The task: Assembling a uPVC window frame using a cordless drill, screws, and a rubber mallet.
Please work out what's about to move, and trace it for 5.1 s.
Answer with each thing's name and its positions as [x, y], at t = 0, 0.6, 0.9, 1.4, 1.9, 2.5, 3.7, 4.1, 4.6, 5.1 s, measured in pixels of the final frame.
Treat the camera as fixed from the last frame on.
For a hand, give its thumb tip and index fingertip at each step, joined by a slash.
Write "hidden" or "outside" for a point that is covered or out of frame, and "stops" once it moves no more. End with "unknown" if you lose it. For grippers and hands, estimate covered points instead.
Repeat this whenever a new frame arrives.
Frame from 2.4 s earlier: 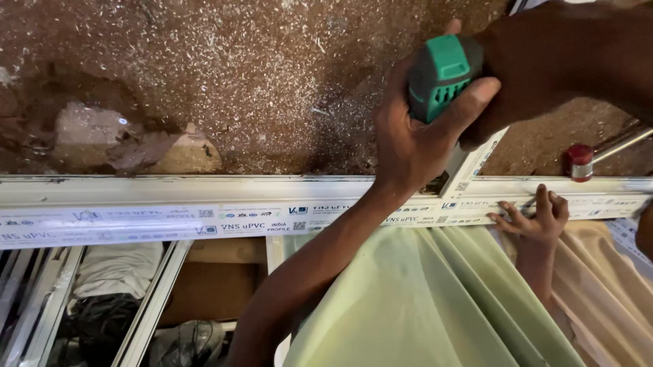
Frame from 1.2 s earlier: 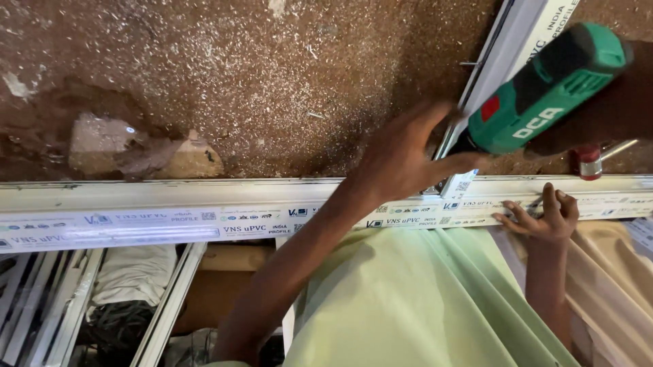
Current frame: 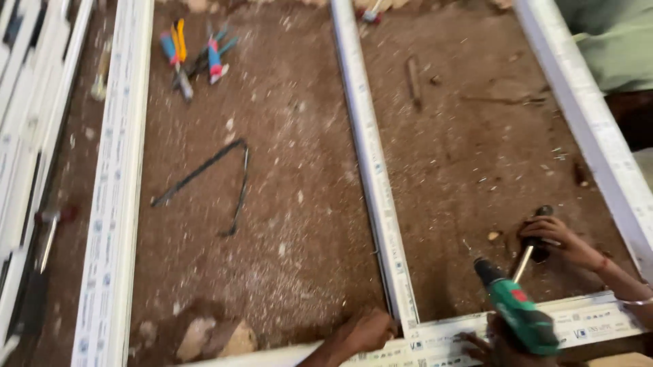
green cordless drill: hidden [429, 307] [452, 288] [453, 275] stops
left hand: [388, 337]/[394, 333] [390, 359]/[394, 357] [404, 355]/[403, 353] outside/[418, 364] [398, 335]/[407, 317] outside outside outside outside outside

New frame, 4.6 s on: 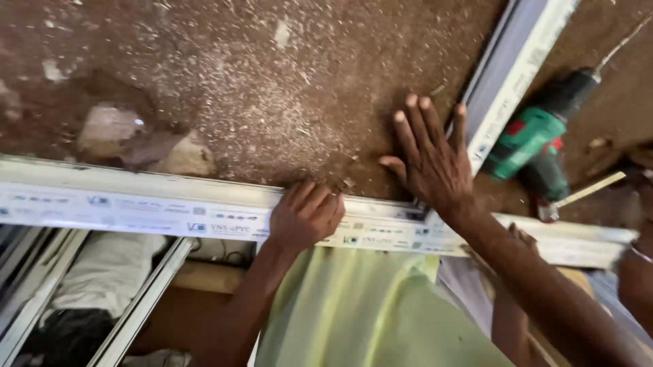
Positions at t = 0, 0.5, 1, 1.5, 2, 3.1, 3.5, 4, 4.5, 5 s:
red-tipped mallet with black grip: [597, 187] [597, 187] [597, 187] [597, 187] [597, 187] [597, 187] [597, 187] [597, 187] [597, 187] [615, 192]
left hand: [338, 206]/[331, 206] [337, 199]/[327, 206] [340, 194]/[326, 207] [341, 193]/[327, 208] [345, 192]/[329, 200] [353, 192]/[335, 195] [354, 185]/[337, 182] [367, 165]/[342, 161] stops
right hand: [381, 165]/[400, 118] [411, 157]/[445, 113] [431, 141]/[456, 108] [473, 141]/[488, 117] [445, 179]/[508, 155] [427, 176]/[496, 152] [448, 175]/[514, 153] [583, 198]/[640, 192] [588, 178]/[646, 170] [523, 207]/[533, 192]

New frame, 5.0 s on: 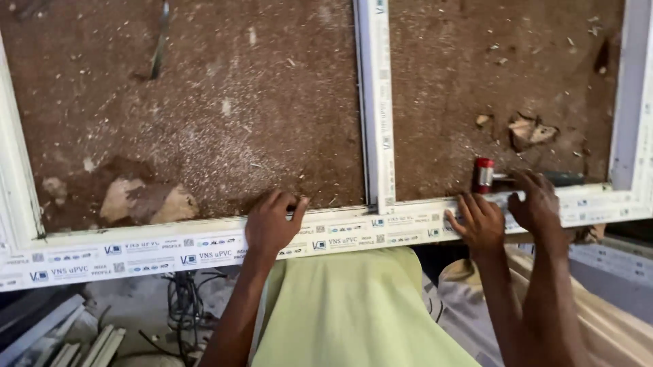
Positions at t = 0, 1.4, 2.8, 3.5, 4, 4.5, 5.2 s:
red-tipped mallet with black grip: [518, 179] [414, 205] [421, 200] [471, 205] [467, 226] [475, 215] [439, 224]
left hand: [304, 201]/[292, 207] [305, 195]/[293, 202] [306, 194]/[296, 200] [311, 190]/[298, 193] [313, 188]/[298, 193] [312, 185]/[296, 192] [314, 182]/[297, 191]
right hand: [459, 213]/[461, 199] [406, 196]/[385, 190] [414, 194]/[392, 184] [453, 199]/[455, 185] [461, 211]/[453, 201] [467, 199]/[462, 189] [452, 212]/[453, 220]

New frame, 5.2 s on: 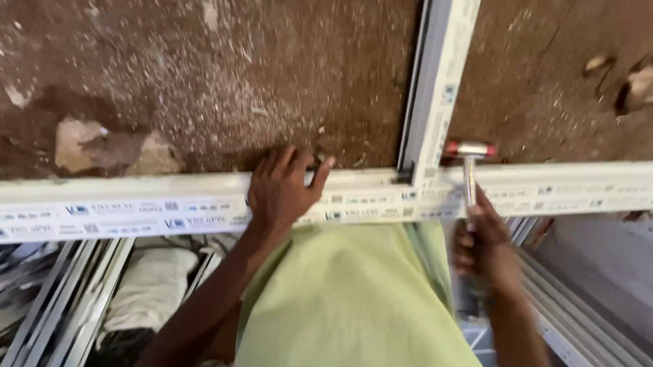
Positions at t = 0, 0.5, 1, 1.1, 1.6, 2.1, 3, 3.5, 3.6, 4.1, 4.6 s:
red-tipped mallet with black grip: [471, 209] [470, 215] [474, 216] [468, 218] [477, 229] [474, 223] [456, 225] [468, 233] [474, 229] [492, 204] [451, 200]
left hand: [329, 167]/[305, 176] [326, 173]/[303, 182] [325, 172]/[303, 183] [324, 172]/[302, 183] [323, 172]/[300, 184] [321, 171]/[299, 184] [317, 168]/[298, 179] [317, 169]/[299, 181] [318, 168]/[299, 180] [355, 221]/[322, 189] [280, 188]/[263, 187]
right hand: [502, 217]/[495, 217] [513, 216]/[498, 218] [525, 213]/[501, 221] [478, 220]/[470, 204] [501, 212]/[485, 215] [514, 219]/[498, 209] [536, 215]/[515, 227] [508, 234]/[489, 240] [480, 226]/[466, 205] [492, 236]/[513, 189] [482, 228]/[457, 183]

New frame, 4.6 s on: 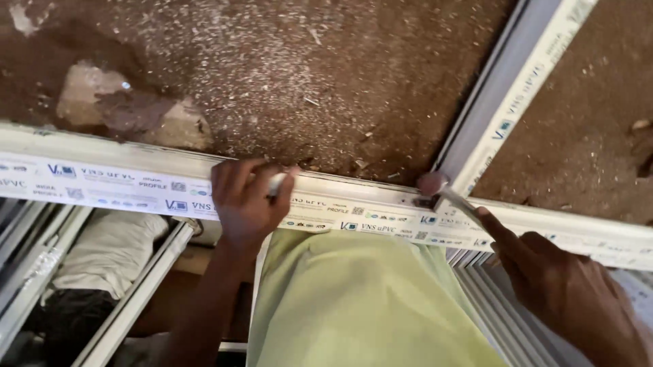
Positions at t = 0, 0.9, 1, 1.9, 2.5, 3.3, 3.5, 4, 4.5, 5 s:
red-tipped mallet with black grip: [477, 218] [461, 204] [462, 206] [474, 227] [478, 204] [473, 211] [497, 181] [493, 125] [508, 124] [534, 127]
left hand: [305, 177]/[287, 174] [280, 156]/[267, 165] [280, 155]/[266, 165] [284, 155]/[270, 161] [287, 151]/[273, 160] [290, 152]/[276, 159] [290, 151]/[277, 157] [278, 156]/[266, 167] [274, 150]/[267, 174] [434, 103]/[419, 54]
right hand: [505, 252]/[487, 201] [566, 212]/[529, 163] unknown

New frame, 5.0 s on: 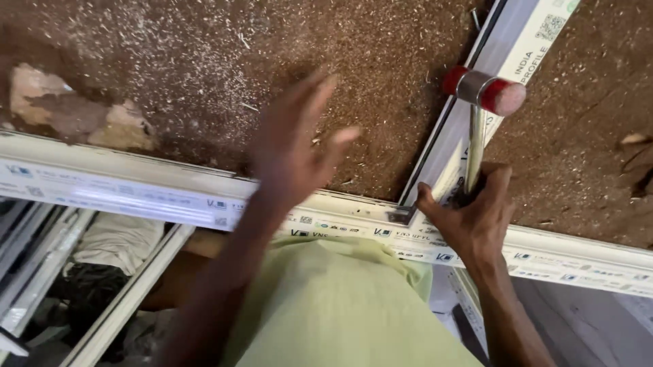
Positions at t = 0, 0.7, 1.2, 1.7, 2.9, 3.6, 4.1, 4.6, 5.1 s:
red-tipped mallet with black grip: [474, 155] [481, 202] [438, 243] [418, 231] [478, 197] [436, 233] [428, 225] [465, 193] [448, 211]
left hand: [348, 131]/[327, 83] [447, 198]/[489, 60] [419, 173]/[456, 59] [412, 165]/[453, 62] [436, 30]/[453, 59] [462, 55]/[467, 72] [438, 49]/[454, 68] [457, 43]/[486, 49] [438, 31]/[450, 59]
right hand: [419, 191]/[473, 173] [466, 223]/[465, 222] [463, 263]/[455, 258] [435, 257]/[419, 222] [483, 258]/[464, 238] [466, 264]/[444, 238] [464, 266]/[444, 237] [485, 238]/[470, 213] [466, 240]/[454, 214]

